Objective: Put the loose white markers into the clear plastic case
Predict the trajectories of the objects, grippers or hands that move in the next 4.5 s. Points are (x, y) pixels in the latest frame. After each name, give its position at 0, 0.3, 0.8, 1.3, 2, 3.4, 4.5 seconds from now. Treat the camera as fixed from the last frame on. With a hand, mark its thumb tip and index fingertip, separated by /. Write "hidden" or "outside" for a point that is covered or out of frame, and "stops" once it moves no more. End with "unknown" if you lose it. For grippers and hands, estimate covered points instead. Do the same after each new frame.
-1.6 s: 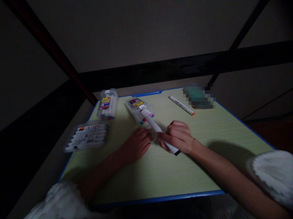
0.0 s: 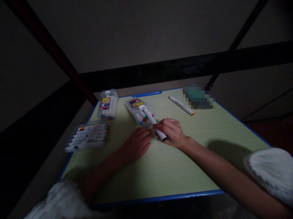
right hand: (155, 133)/(152, 128) (155, 131)/(151, 126) (154, 132)/(151, 125) (154, 132)/(152, 127) (155, 133)/(152, 127) (154, 131)/(150, 126) (153, 133)/(146, 124)

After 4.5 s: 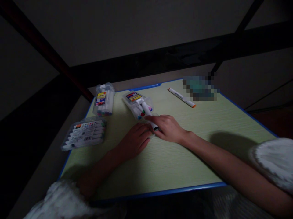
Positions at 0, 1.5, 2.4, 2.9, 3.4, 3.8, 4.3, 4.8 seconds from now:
white marker with black ends: (150, 116) (149, 116) (147, 115) (146, 114) (145, 112) stops

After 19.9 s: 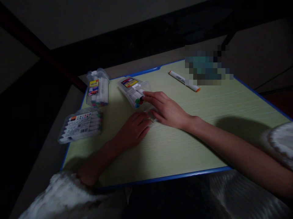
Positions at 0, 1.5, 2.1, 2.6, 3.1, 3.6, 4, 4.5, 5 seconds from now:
white marker with orange ends: (184, 81) (181, 81) (181, 82) (173, 79) (168, 80) (166, 80) (166, 83) (170, 85) (168, 91)
right hand: (152, 112)/(141, 100) (183, 86)/(185, 83) (182, 86)/(187, 85) (178, 82)/(180, 81) (173, 84)/(170, 82) (169, 86)/(166, 82) (168, 87)/(166, 85) (170, 95)/(166, 88) (170, 103)/(162, 96)

